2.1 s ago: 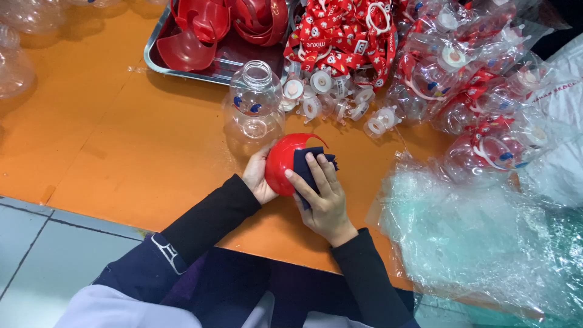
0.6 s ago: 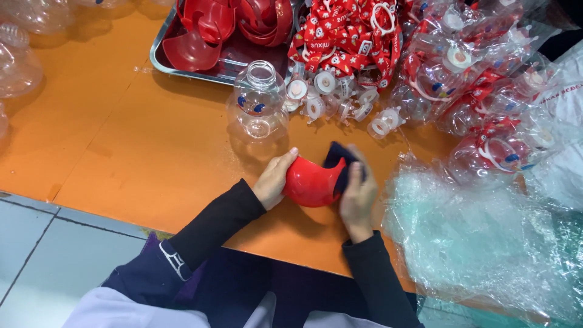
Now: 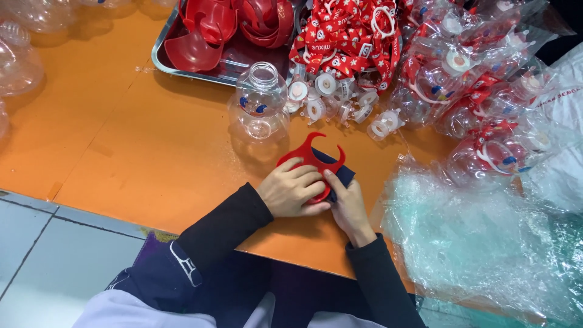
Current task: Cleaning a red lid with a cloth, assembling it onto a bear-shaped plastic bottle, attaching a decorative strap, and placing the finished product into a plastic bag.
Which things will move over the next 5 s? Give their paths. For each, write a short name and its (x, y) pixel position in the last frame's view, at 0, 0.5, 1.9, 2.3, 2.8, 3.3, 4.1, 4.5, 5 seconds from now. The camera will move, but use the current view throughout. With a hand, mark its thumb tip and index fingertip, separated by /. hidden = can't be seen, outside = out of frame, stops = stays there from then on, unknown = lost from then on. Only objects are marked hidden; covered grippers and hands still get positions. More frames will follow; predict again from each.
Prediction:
red plastic lid: (312, 164) (318, 179) (307, 154) (307, 153) (305, 152) (306, 152) (315, 158) (307, 155) (316, 155)
dark blue cloth: (335, 171) (348, 173) (315, 162) (299, 169) (300, 173) (299, 176) (300, 165) (311, 160) (302, 160)
left hand: (330, 201)/(320, 188) (319, 177)/(323, 150) (293, 141)/(313, 141) (280, 133)/(301, 147) (279, 137)/(297, 141) (280, 136)/(300, 145) (288, 143)/(302, 147) (282, 143)/(291, 145) (289, 141)/(300, 143)
right hand: (328, 169)/(323, 166) (328, 163)/(330, 164) (294, 188)/(309, 153) (297, 198)/(292, 162) (294, 198)/(289, 163) (292, 198)/(289, 164) (286, 198)/(288, 156) (301, 193)/(303, 149) (293, 191)/(295, 148)

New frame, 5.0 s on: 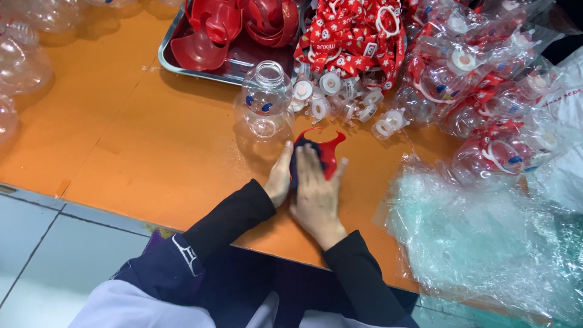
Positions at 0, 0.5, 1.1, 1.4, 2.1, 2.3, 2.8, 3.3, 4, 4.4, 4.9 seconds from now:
red plastic lid: (319, 155) (314, 156) (311, 155) (305, 155) (323, 150) (318, 149) (314, 149) (317, 165) stops
dark blue cloth: (305, 159) (314, 162) (301, 176) (319, 170) (322, 183) (315, 174) (315, 170) (356, 170) (326, 164) (330, 162) (326, 167)
left hand: (292, 141)/(303, 143) (291, 142)/(308, 148) (291, 137)/(307, 136) (289, 132)/(310, 139) (322, 181)/(318, 130) (309, 157)/(311, 130) (299, 146)/(302, 130) (301, 151)/(309, 146) (302, 154)/(307, 159) (305, 154)/(311, 153) (303, 155)/(309, 154)
right hand: (296, 191)/(298, 148) (308, 196)/(301, 153) (294, 205)/(288, 168) (310, 194)/(305, 161) (320, 188)/(314, 169) (313, 190)/(308, 162) (324, 192)/(310, 162) (360, 189)/(364, 151) (326, 193)/(318, 151) (331, 193)/(331, 149) (331, 194)/(323, 152)

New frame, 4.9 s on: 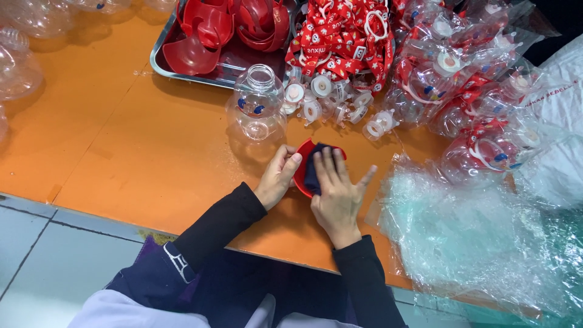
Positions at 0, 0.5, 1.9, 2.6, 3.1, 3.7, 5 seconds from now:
red plastic lid: (307, 166) (313, 164) (308, 160) (308, 161) (306, 159) (307, 162) (295, 156)
dark blue cloth: (319, 167) (307, 179) (300, 177) (309, 173) (307, 174) (306, 173) (326, 149)
left hand: (297, 155)/(302, 154) (295, 153)/(303, 158) (287, 144)/(309, 136) (290, 144)/(308, 140) (292, 141)/(312, 143) (293, 145)/(313, 143) (261, 144)/(285, 124)
right hand: (324, 194)/(316, 152) (313, 192)/(298, 160) (290, 199)/(295, 170) (307, 197)/(304, 163) (301, 202)/(299, 168) (299, 202)/(302, 164) (324, 167)/(328, 145)

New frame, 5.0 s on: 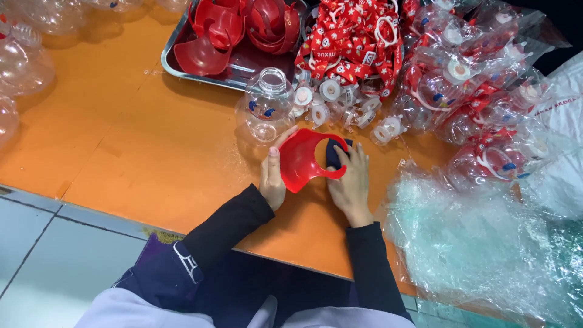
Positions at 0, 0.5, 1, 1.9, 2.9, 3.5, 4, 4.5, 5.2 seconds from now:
red plastic lid: (303, 159) (300, 158) (341, 165) (364, 147) (303, 136) (304, 135) (306, 135) (305, 136) (301, 141)
dark blue cloth: (337, 154) (356, 160) stops
clear bear-shaped bottle: (266, 111) (266, 111) (266, 111) (295, 160) (303, 173) (306, 170) stops
left hand: (270, 146)/(294, 127) (262, 147)/(285, 125) (286, 158)/(285, 138) (297, 195)/(284, 143) (300, 208)/(303, 141) (305, 204)/(300, 143) (305, 203)/(299, 144) (306, 204)/(296, 147) (305, 193)/(290, 128)
right hand: (331, 171)/(336, 148) (325, 177)/(326, 157) (374, 165)/(359, 158) (384, 168)/(388, 156) (333, 150)/(322, 138) (327, 149)/(323, 142) (325, 146)/(326, 125) (326, 146)/(325, 127) (328, 148)/(321, 129)

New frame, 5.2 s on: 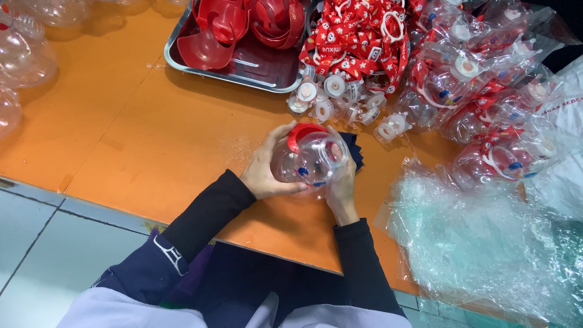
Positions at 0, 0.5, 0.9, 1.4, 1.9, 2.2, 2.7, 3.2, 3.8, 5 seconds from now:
red plastic lid: (305, 138) (305, 138) (303, 139) (300, 140) (295, 145) (296, 146) (302, 153) (307, 156) (305, 154) (301, 147)
clear bear-shaped bottle: (310, 163) (309, 162) (309, 160) (309, 159) (304, 152) (306, 153) (305, 161) (308, 165) (307, 161) (305, 147)
left hand: (309, 190)/(294, 124) (309, 185)/(301, 130) (307, 183)/(300, 132) (308, 181)/(298, 134) (310, 176)/(291, 124) (307, 178)/(283, 121) (292, 180)/(282, 133) (298, 183)/(291, 137) (302, 180)/(284, 137) (309, 178)/(292, 125)
right hand: (333, 145)/(326, 126) (335, 142)/(318, 139) (338, 143)/(321, 145) (344, 144)/(323, 141) (335, 151)/(319, 140) (340, 153)/(326, 135) (332, 141)/(315, 144) (336, 141)/(324, 147) (342, 141)/(321, 136) (312, 168)/(328, 135)

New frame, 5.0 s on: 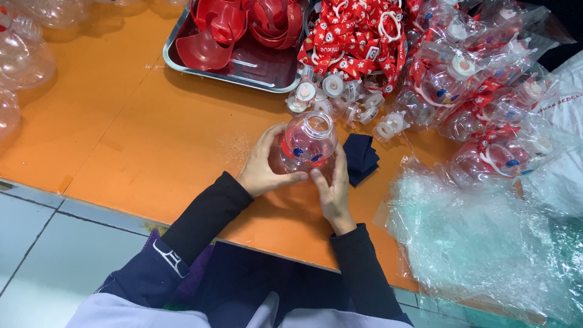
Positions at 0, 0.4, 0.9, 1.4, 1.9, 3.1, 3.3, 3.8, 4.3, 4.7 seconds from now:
red plastic lid: (301, 147) (295, 138) (295, 134) (296, 137) (284, 129) (316, 144) stops
clear bear-shaped bottle: (304, 147) (299, 138) (297, 135) (300, 137) (288, 125) (318, 143) stops
clear and white bottle cap: (322, 108) hidden hidden hidden (325, 127) (331, 119) stops
clear and white bottle cap: (297, 103) (297, 103) hidden hidden hidden (295, 86) (293, 91) (299, 107) (301, 109) (303, 112)
left hand: (309, 177)/(291, 125) (303, 166)/(281, 119) (301, 163)/(275, 117) (302, 166)/(278, 120) (292, 153)/(263, 114) (298, 94)/(297, 75) (313, 103)/(308, 79) (304, 117)/(306, 97) (309, 111)/(306, 106) (297, 77)/(299, 77)
right hand: (311, 167)/(327, 135) (327, 160)/(344, 133) (342, 122)/(345, 96) (328, 122)/(336, 115) (334, 126)/(342, 117) (342, 121)/(336, 114) (340, 123)/(335, 117) (348, 113)/(326, 118) (349, 118)/(325, 121) (357, 116)/(338, 107)

